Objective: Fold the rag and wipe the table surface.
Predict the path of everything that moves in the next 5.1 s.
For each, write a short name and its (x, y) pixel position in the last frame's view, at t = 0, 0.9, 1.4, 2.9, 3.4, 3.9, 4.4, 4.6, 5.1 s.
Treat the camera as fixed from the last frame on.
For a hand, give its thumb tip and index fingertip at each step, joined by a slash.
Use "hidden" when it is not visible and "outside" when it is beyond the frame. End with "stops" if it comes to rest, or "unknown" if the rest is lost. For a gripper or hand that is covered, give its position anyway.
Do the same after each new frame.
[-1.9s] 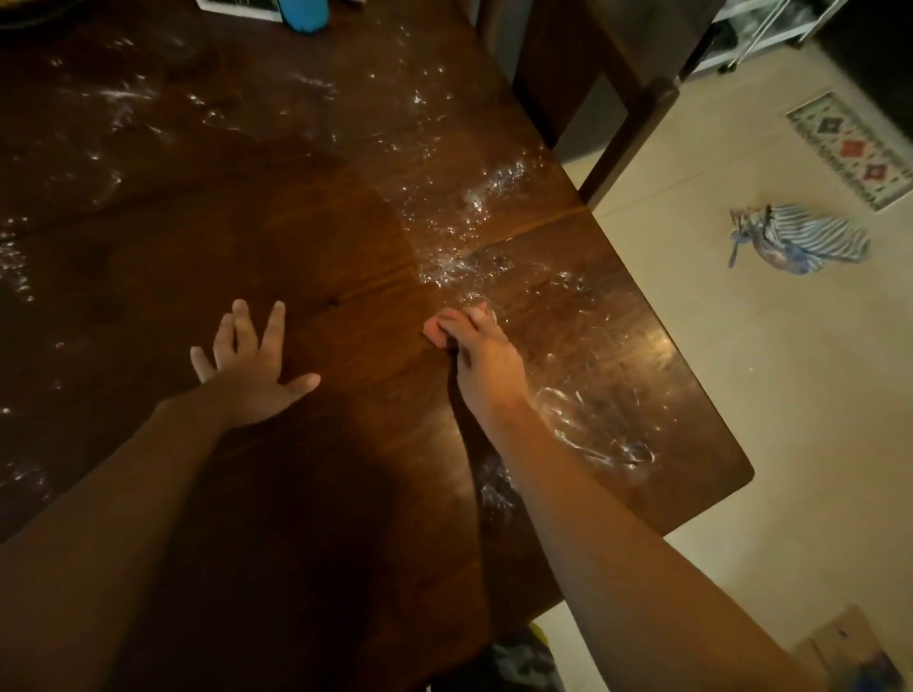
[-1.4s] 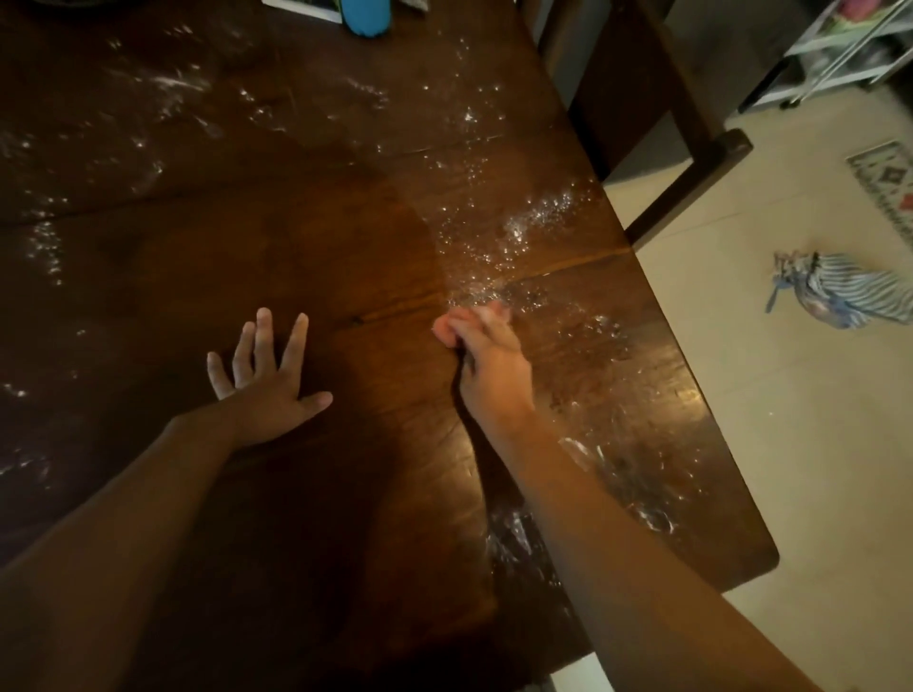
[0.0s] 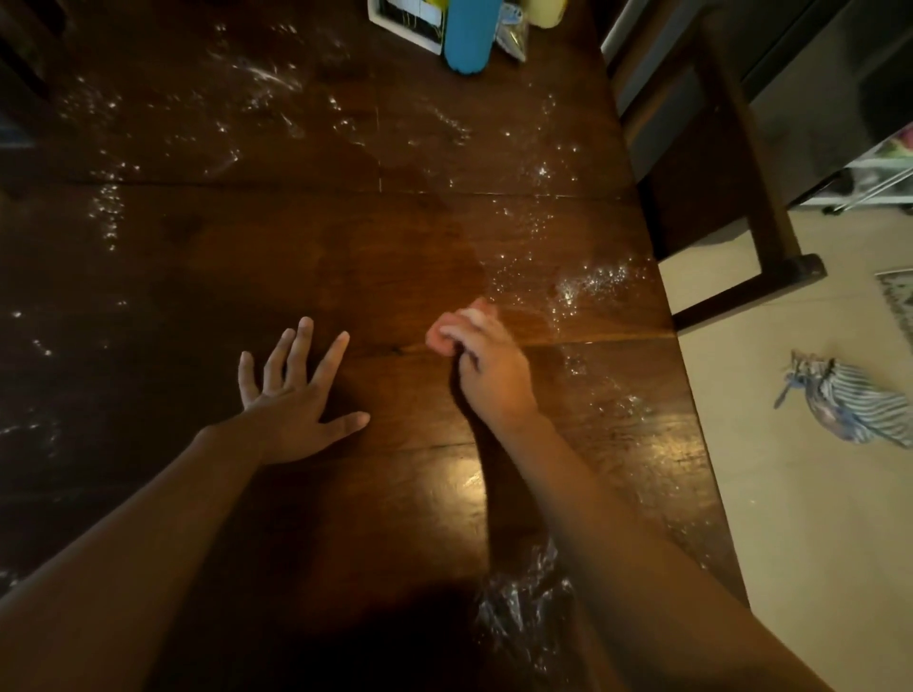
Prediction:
pink rag: (458, 327) (424, 263) (411, 227) (288, 393) (178, 420) (135, 515) (94, 543) (2, 590) outside
left hand: (368, 424)/(347, 335) (369, 424)/(347, 336) (368, 423)/(347, 335) (276, 496)/(284, 431) outside/(138, 617) outside outside outside outside
right hand: (467, 352)/(441, 332) (444, 284)/(408, 264) (436, 236)/(396, 222) (310, 412)/(267, 397) (198, 445)/(154, 420) (156, 544)/(112, 520) (122, 562)/(72, 545) (23, 616)/outside outside

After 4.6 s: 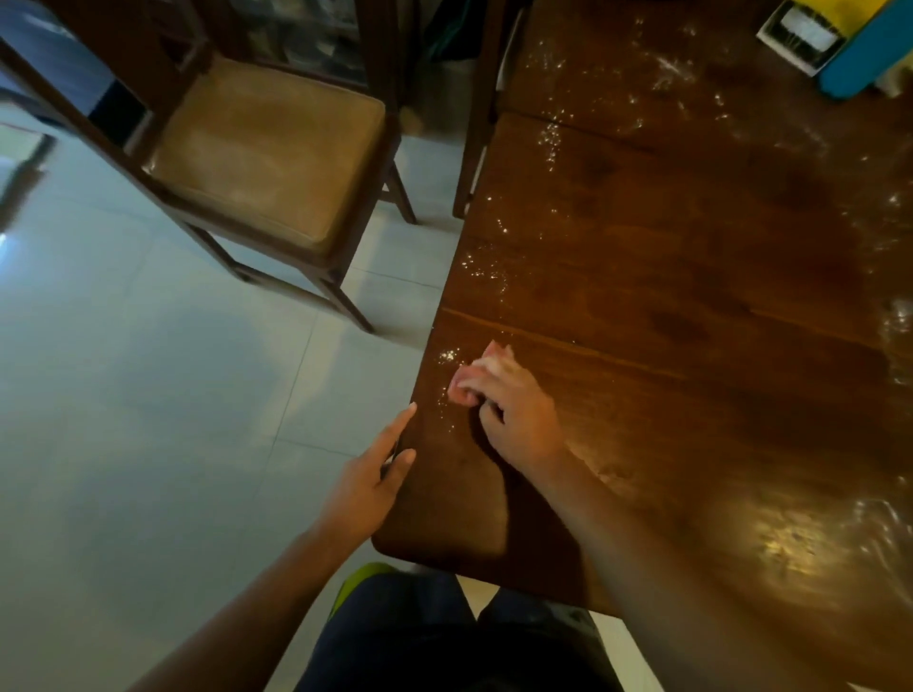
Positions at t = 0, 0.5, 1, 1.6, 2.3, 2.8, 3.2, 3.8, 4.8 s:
pink rag: (476, 375) (451, 404) (447, 424) (474, 364) (516, 370) (567, 384) (529, 281) (498, 309) (539, 223)
left hand: (413, 449)/(410, 402) (409, 454)/(406, 409) (412, 458)/(410, 408) (413, 452)/(405, 407) (443, 419)/(423, 350) (470, 358)/(478, 286) (441, 336)/(473, 286) (456, 253)/(501, 218) (489, 207)/(533, 177)
right hand: (484, 397)/(459, 383) (457, 431)/(430, 410) (458, 448)/(430, 434) (486, 386)/(460, 366) (529, 392)/(501, 385) (578, 403)/(554, 400) (520, 294)/(507, 284) (486, 321)/(491, 297) (515, 224)/(524, 212)

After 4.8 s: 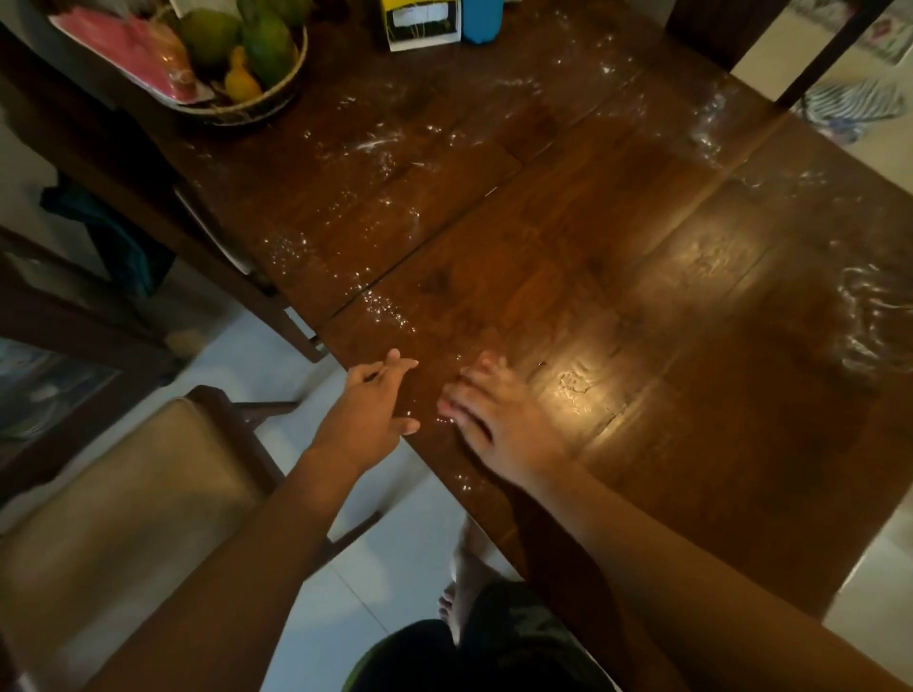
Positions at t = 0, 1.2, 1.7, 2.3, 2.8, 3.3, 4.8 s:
pink rag: (469, 387) (476, 484) (478, 445) (525, 315) (553, 287) (562, 165) (519, 103)
left hand: (416, 418)/(412, 355) (422, 398)/(408, 342) (431, 402)/(413, 347) (458, 387)/(472, 330) (484, 293)/(493, 234) (476, 271)/(492, 215) (472, 266)/(486, 211)
right hand: (458, 413)/(446, 392) (482, 510)/(465, 502) (482, 464)/(457, 451) (532, 330)/(503, 311) (561, 305)/(541, 277) (559, 178)/(557, 150) (523, 108)/(509, 95)

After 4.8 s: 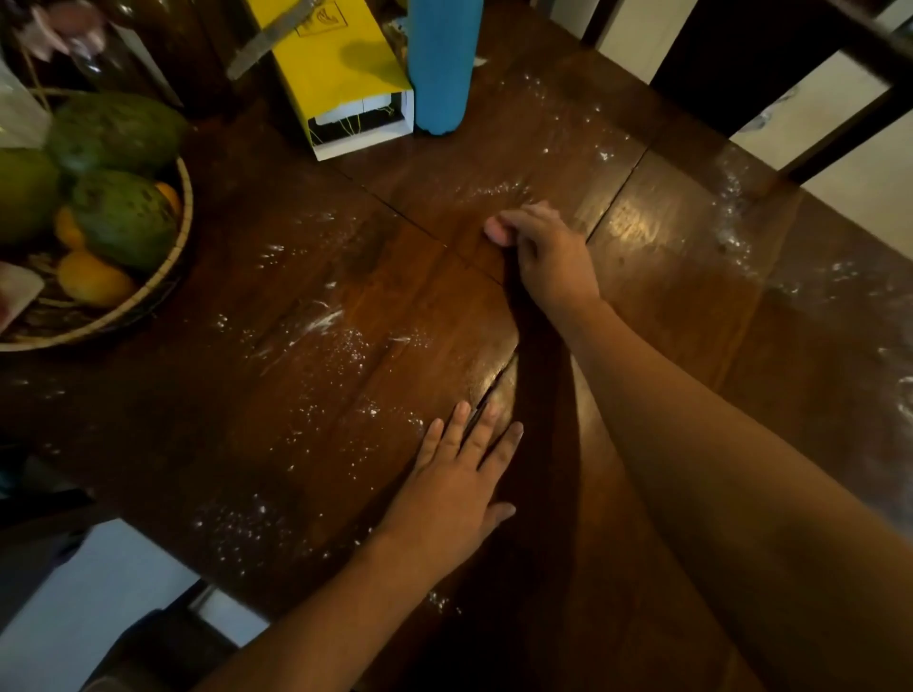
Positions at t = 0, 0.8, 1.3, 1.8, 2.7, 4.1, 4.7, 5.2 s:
pink rag: (515, 224) (326, 266) (294, 242) (332, 259) (289, 271) (347, 187) (366, 223) (348, 359)
right hand: (526, 236)/(501, 216) (345, 279)/(303, 265) (324, 261)/(279, 246) (414, 271)/(389, 233) (473, 328)/(460, 292) (473, 327)/(459, 293) (472, 328)/(459, 293) (486, 365)/(473, 318)

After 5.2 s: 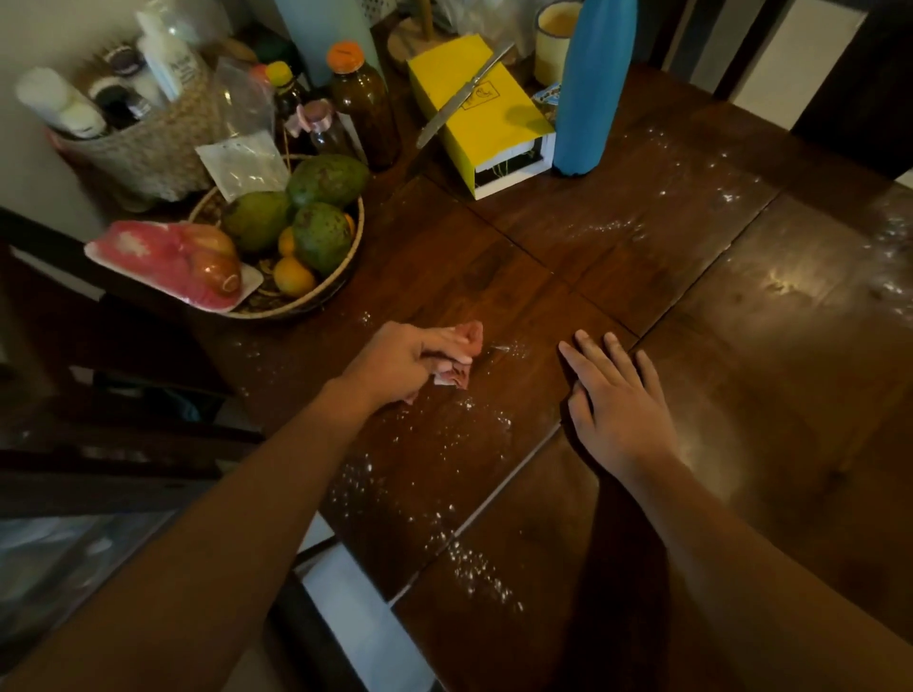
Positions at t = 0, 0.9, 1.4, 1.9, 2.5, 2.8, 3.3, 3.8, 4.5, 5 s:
pink rag: (454, 355) (525, 357) (402, 334) (326, 353) (328, 369) (295, 366) (276, 360) (275, 351) (335, 335) (387, 335)
left hand: (444, 365)/(471, 353) (521, 365)/(545, 349) (405, 324)/(411, 301) (352, 364)/(351, 341) (348, 385)/(308, 336) (305, 375)/(274, 340) (302, 363)/(280, 331) (289, 345)/(283, 331) (354, 325)/(328, 300) (396, 334)/(397, 303)
right hand: (576, 380)/(569, 337) (590, 416)/(587, 373) stops

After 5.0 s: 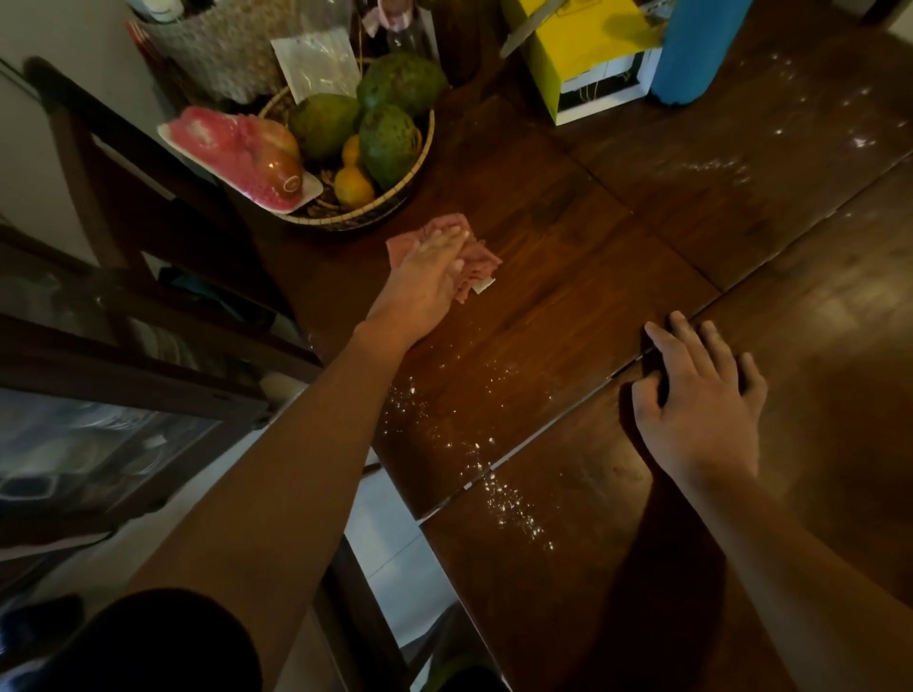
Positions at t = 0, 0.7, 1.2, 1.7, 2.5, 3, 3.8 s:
pink rag: (445, 258) (479, 150) (504, 146) (515, 128) (534, 286) (382, 314) (420, 295)
left hand: (454, 258)/(458, 227) (482, 143)/(471, 122) (504, 151)/(521, 123) (528, 132)/(536, 135) (550, 309)/(569, 272) (399, 331)/(402, 292) (449, 300)/(443, 263)

